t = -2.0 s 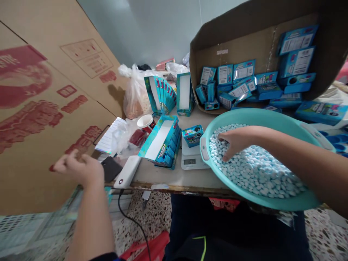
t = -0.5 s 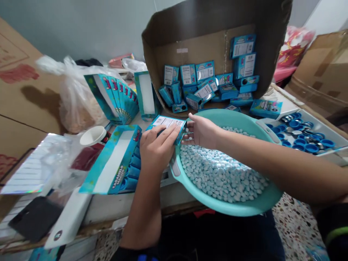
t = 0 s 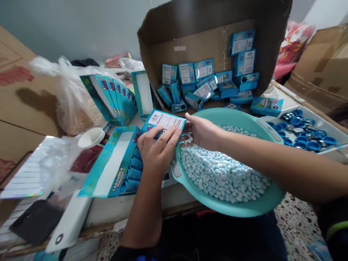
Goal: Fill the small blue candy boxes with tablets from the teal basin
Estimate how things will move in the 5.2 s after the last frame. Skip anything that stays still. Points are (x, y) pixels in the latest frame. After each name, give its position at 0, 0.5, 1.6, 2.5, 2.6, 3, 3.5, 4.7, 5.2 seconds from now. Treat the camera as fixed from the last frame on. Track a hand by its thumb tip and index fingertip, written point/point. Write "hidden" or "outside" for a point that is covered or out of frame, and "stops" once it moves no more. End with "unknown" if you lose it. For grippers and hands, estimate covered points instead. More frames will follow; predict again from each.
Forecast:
small blue candy box: (164, 125) (166, 127) (155, 149) (155, 149) (153, 146) (157, 138) (151, 132) (205, 133) (206, 133)
left hand: (173, 139)/(183, 130) (171, 138)/(182, 128) (124, 140)/(127, 131) (160, 149)/(150, 127) (159, 144)/(140, 123) (165, 142)/(172, 129) (164, 137)/(147, 122) (212, 139)/(212, 126) (213, 138)/(211, 126)
right hand: (184, 115)/(180, 127) (185, 117)/(181, 129) (192, 162)/(193, 154) (205, 165)/(200, 160) (204, 165)/(200, 159) (203, 165)/(200, 157) (199, 180)/(193, 153) (223, 85)/(214, 98) (228, 89)/(215, 105)

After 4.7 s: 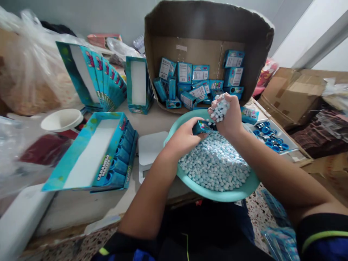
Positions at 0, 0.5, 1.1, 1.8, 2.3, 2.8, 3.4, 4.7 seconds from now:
small blue candy box: (204, 128) (205, 127) (201, 124) (202, 119) (151, 121) (153, 132) (151, 134) (168, 120)
left hand: (208, 134)/(208, 123) (208, 134)/(208, 123) (204, 130)/(203, 119) (204, 126)/(200, 113) (150, 121)/(139, 100) (150, 130)/(150, 120) (136, 113)/(142, 116) (164, 130)/(175, 118)
right hand: (225, 86)/(212, 98) (229, 91)/(213, 104) (206, 120)/(202, 121) (212, 116)/(206, 114) (176, 108)/(176, 115) (180, 136)/(183, 137) (187, 155)/(187, 153) (194, 152)/(190, 153)

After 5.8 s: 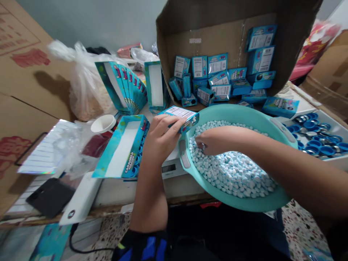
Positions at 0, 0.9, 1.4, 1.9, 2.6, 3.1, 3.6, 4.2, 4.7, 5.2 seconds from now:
small blue candy box: (181, 119) (176, 125) (167, 137) (167, 137) (167, 137) (164, 117) (180, 125) (170, 135) stops
left hand: (177, 129)/(189, 120) (174, 131)/(177, 115) (167, 140)/(167, 119) (159, 123)/(156, 108) (163, 126)/(158, 110) (168, 128)/(165, 112) (177, 130)/(188, 121) (174, 136)/(169, 120) (162, 121)/(161, 114) (164, 122)/(162, 114)
right hand: (207, 150)/(204, 151) (207, 149)/(207, 151) (206, 150)/(206, 151) (208, 154)/(206, 151) (209, 153)/(209, 152) stops

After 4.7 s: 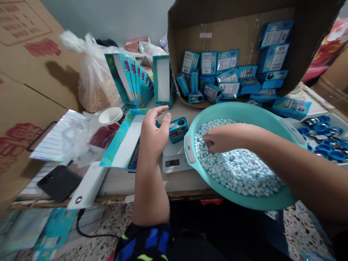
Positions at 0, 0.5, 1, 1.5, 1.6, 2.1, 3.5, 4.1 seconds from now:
small blue candy box: (177, 130) (177, 130) (176, 125) (134, 106) (133, 106) (134, 113) (130, 102) (130, 102)
small blue candy box: (213, 92) (213, 92) (213, 92) (213, 92) (213, 92) (213, 92) (212, 87) (222, 99)
left hand: (169, 114)/(169, 108) (172, 116)/(170, 108) (185, 111)/(173, 115) (132, 89)/(129, 93) (134, 95)/(129, 97) (136, 99)/(136, 105) (209, 92)/(220, 85) (232, 90)/(214, 86)
right hand: (213, 149)/(213, 149) (214, 148)/(216, 150) (213, 150)/(213, 150) (212, 151)/(210, 149) (211, 150)/(210, 148) (211, 149)/(212, 149) (197, 152)/(201, 141) (205, 167)/(203, 143)

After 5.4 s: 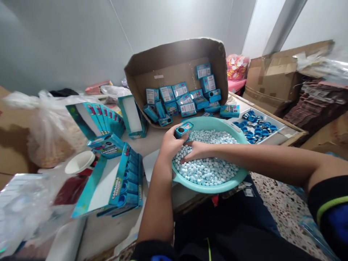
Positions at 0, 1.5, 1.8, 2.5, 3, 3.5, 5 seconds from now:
small blue candy box: (183, 132) (186, 138) (186, 139) (184, 138) (186, 139) (187, 139) (187, 141)
left hand: (189, 137)/(185, 126) (195, 142)/(192, 133) (194, 142)/(191, 134) (192, 140)/(189, 131) (191, 140)/(185, 126) (192, 139)/(189, 133) (188, 136)/(179, 134)
right hand: (180, 164)/(180, 150) (177, 116)/(184, 118) (176, 115)/(182, 119) (178, 114)/(181, 119) (177, 115)/(179, 120) (181, 112)/(176, 118) (189, 128)/(191, 134)

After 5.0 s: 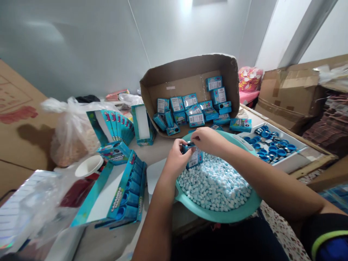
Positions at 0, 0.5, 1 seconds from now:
left hand: (194, 149)/(185, 145) (194, 149)/(185, 142) (194, 149)/(180, 134)
right hand: (196, 140)/(197, 146) (186, 142)/(186, 145) (186, 133)/(185, 130)

